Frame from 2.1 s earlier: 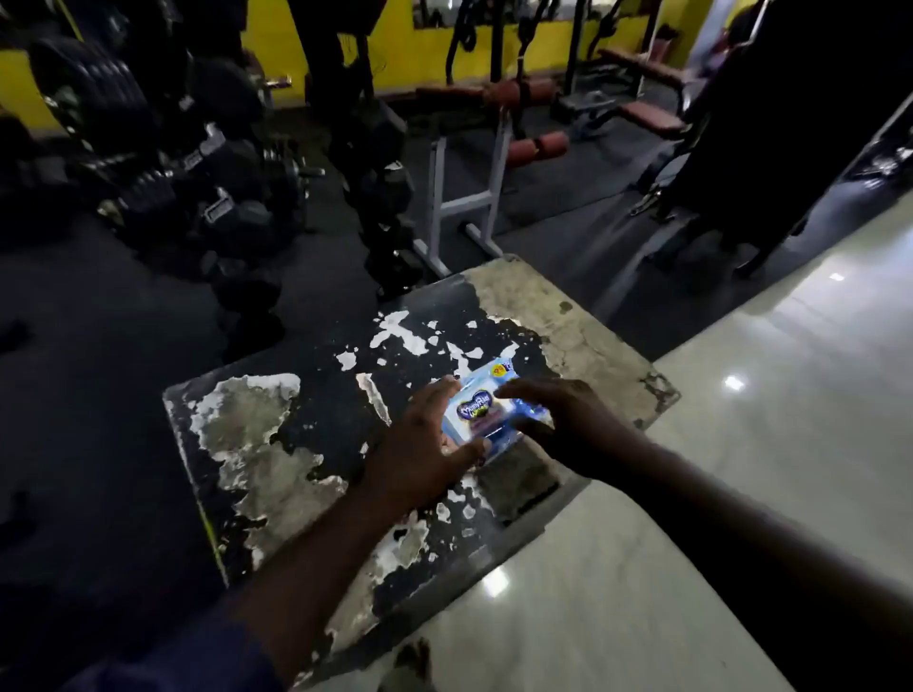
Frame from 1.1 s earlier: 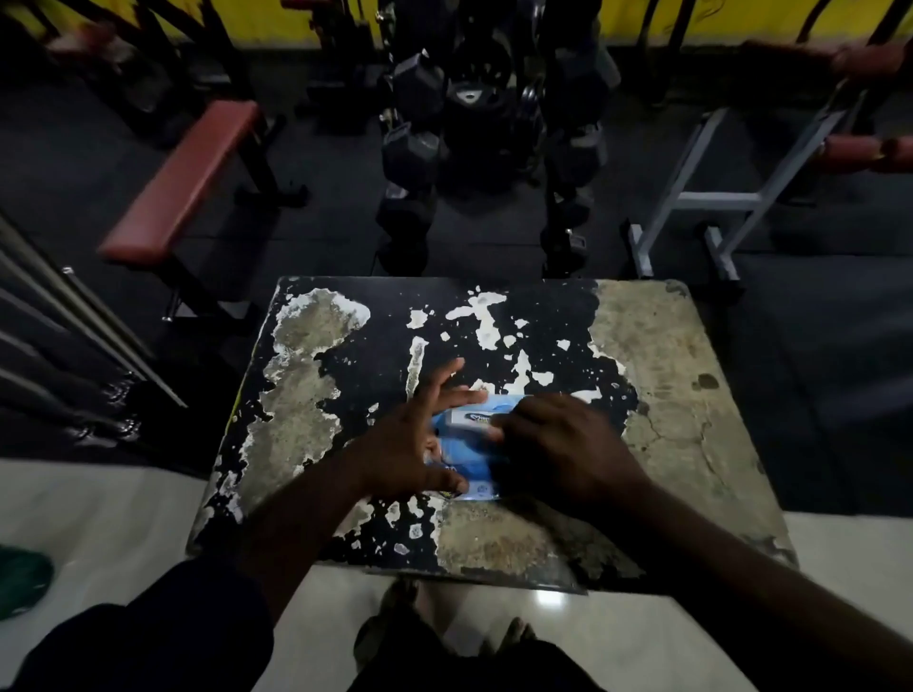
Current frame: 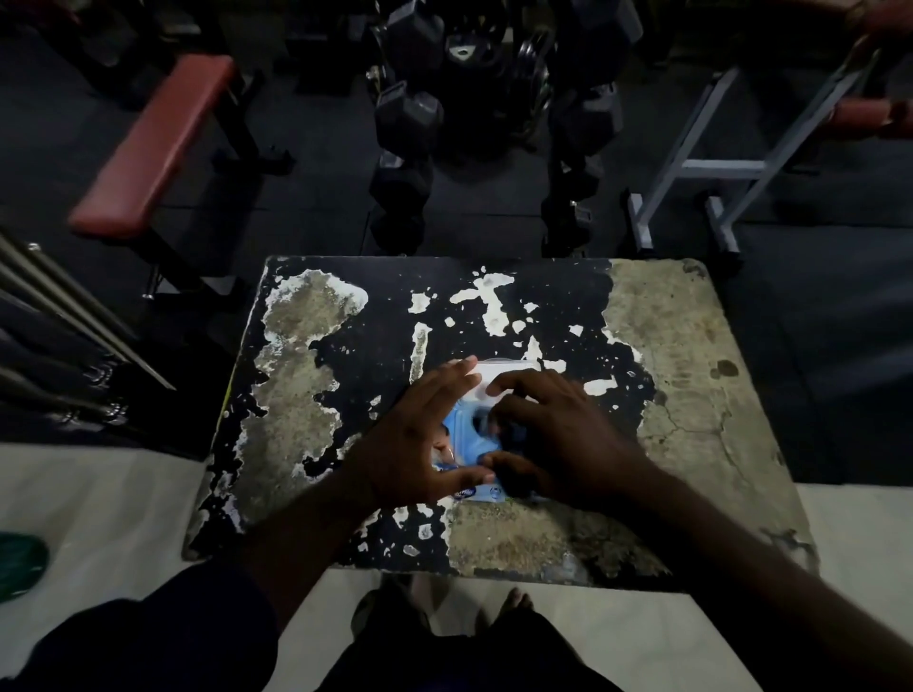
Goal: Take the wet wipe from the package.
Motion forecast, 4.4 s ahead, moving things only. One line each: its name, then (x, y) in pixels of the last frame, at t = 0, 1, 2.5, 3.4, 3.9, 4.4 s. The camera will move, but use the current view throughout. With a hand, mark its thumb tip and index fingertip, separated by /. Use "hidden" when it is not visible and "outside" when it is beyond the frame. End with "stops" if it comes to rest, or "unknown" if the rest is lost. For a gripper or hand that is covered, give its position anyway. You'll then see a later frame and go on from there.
white wet wipe: hidden hidden (503, 432) (511, 412) (497, 413) (501, 392)
right hand: (486, 460)/(493, 427) (507, 446)/(521, 434) (505, 437)/(520, 426) (524, 378)/(526, 385) (517, 435)/(496, 384) (515, 347)/(517, 351)

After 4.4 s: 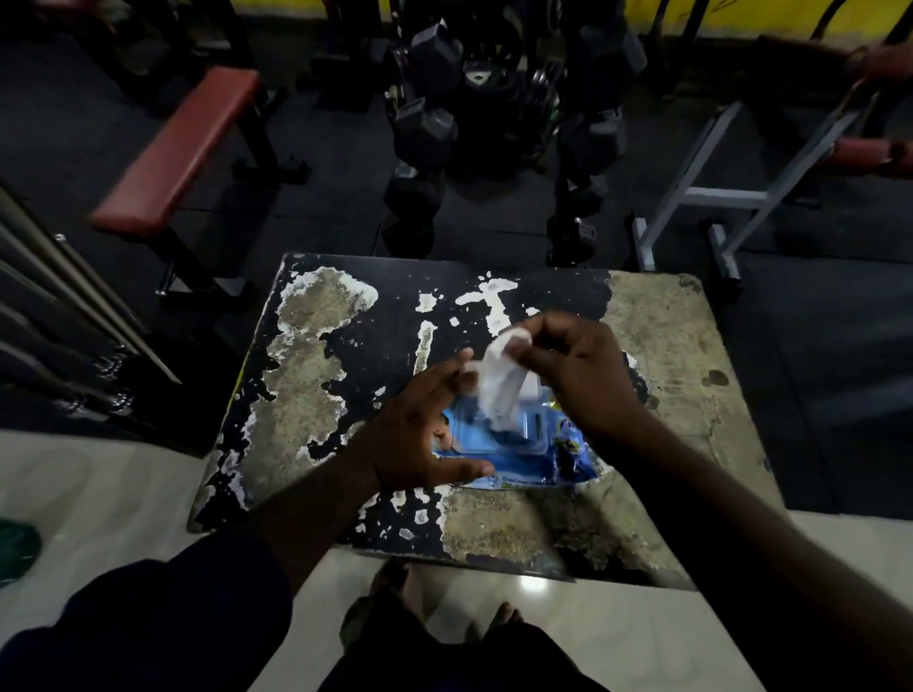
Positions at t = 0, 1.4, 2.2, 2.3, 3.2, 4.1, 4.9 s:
blue wet wipe package: (506, 435) (480, 424) (501, 440) (501, 440) hidden hidden hidden
white wet wipe: (501, 380) (596, 434) outside outside hidden hidden hidden
left hand: (490, 463)/(477, 360) (521, 504)/(549, 412) outside outside unknown
right hand: (516, 339)/(517, 341) (652, 404)/(644, 402) outside outside unknown

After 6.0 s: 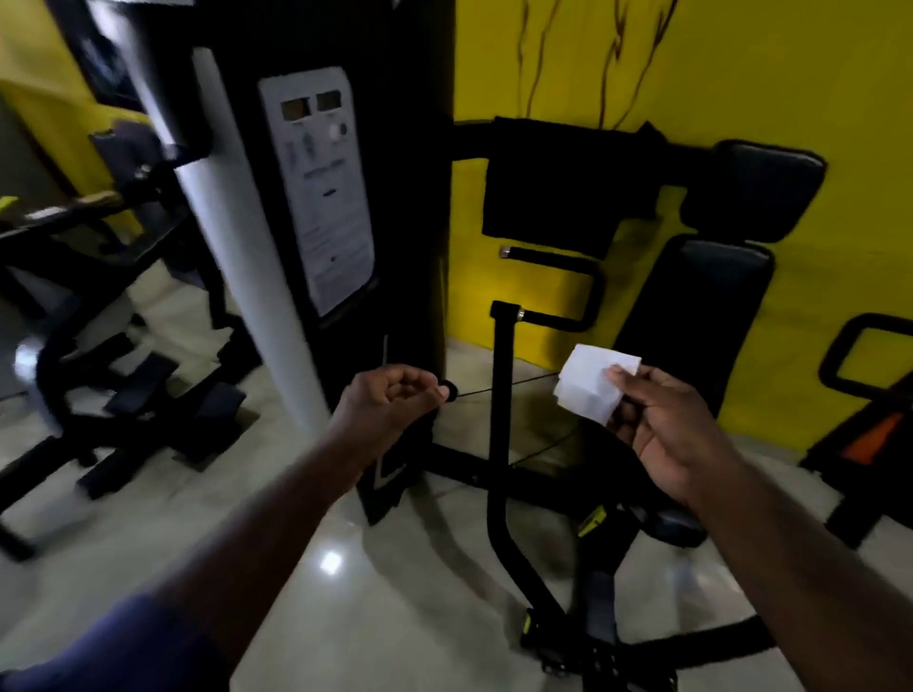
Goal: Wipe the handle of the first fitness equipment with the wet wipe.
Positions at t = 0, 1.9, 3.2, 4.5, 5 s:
white wet wipe: (593, 382) (524, 242) (586, 260) (569, 251) (580, 261)
left hand: (450, 388)/(443, 382) (508, 244)/(510, 246) (505, 254)/(516, 256) (510, 254)/(513, 254) unknown
right hand: (614, 371)/(605, 365) (533, 248)/(526, 244) (591, 283)/(587, 259) (582, 269)/(570, 253) unknown

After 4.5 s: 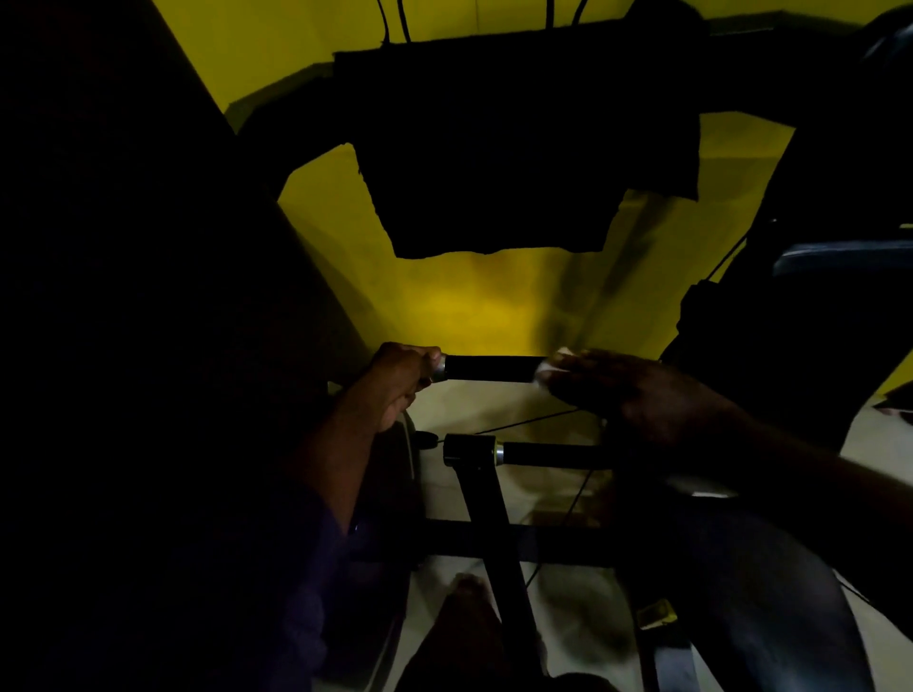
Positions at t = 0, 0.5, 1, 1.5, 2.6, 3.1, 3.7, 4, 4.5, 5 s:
white wet wipe: (553, 368) (578, 371) (602, 373) (543, 355) (635, 436) (619, 368) (617, 373) (610, 399) (643, 379) (597, 440)

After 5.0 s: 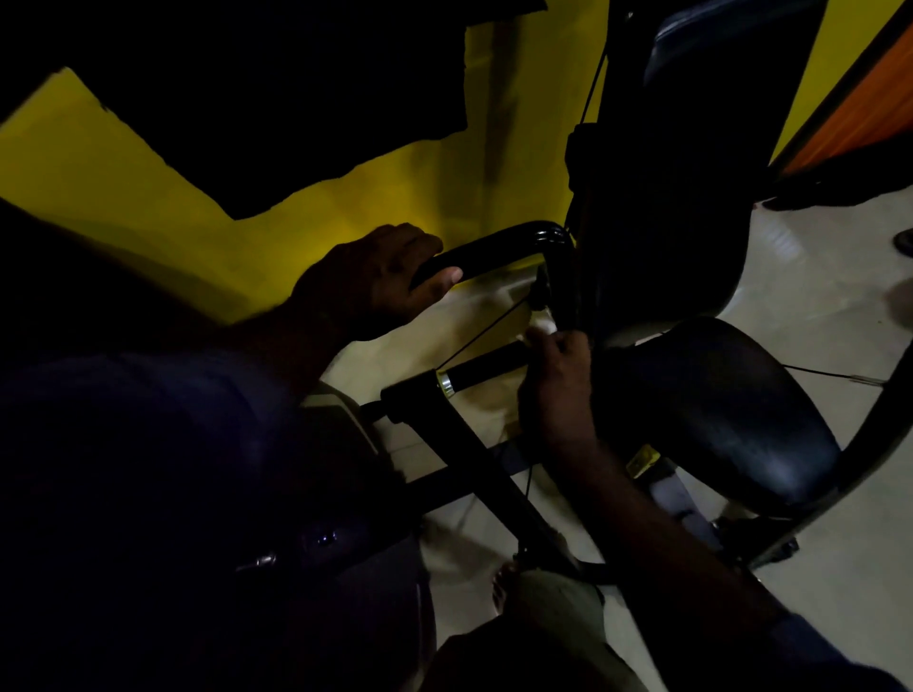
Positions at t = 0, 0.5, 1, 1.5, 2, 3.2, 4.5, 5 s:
white wet wipe: (541, 327) (549, 328) (552, 334) (493, 379) (520, 352) (577, 324) (572, 281) (569, 267)
left hand: (452, 270)/(432, 253) (452, 273)/(418, 270) (452, 271)/(417, 268) (452, 272)/(414, 268) stops
right hand: (534, 351)/(535, 338) (529, 334)/(533, 342) (555, 371)/(550, 344) (509, 377)/(505, 362) (526, 356)/(521, 331) (580, 359)/(578, 326) (567, 339)/(546, 310) (568, 328)/(544, 288)

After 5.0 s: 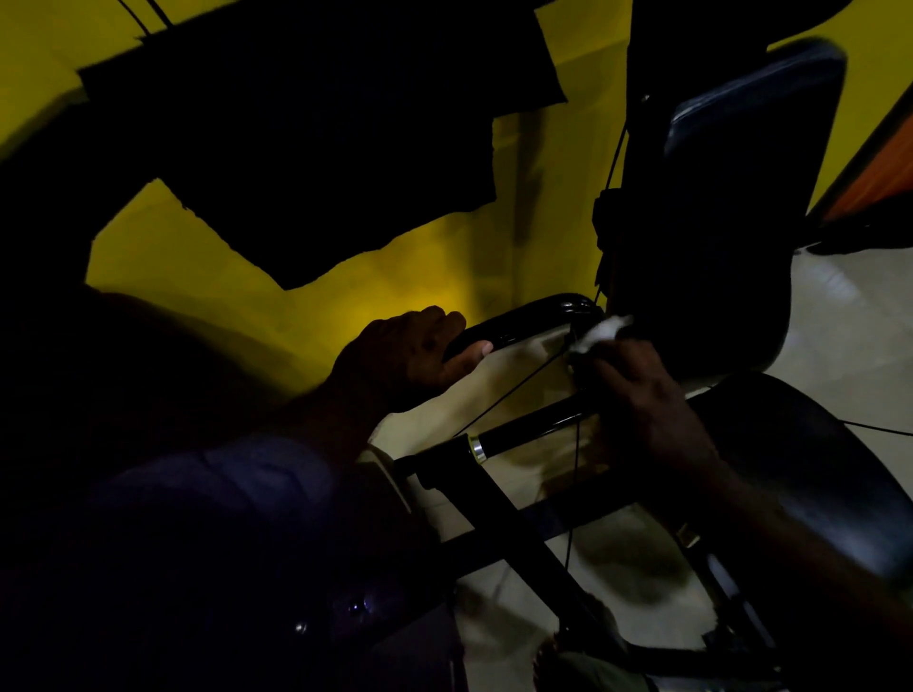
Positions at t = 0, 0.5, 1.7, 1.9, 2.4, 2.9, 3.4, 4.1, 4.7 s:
white wet wipe: (599, 334) (583, 322) (584, 355) (615, 374) (541, 444) (566, 298) (574, 290) (609, 347) (624, 285)
right hand: (602, 393)/(574, 355) (598, 380)/(579, 355) (600, 347)/(581, 353) (594, 393)/(582, 381) (552, 446)/(534, 427) (577, 312)/(544, 298) (608, 368)/(568, 322) (599, 371)/(591, 362) (609, 304)/(603, 275)

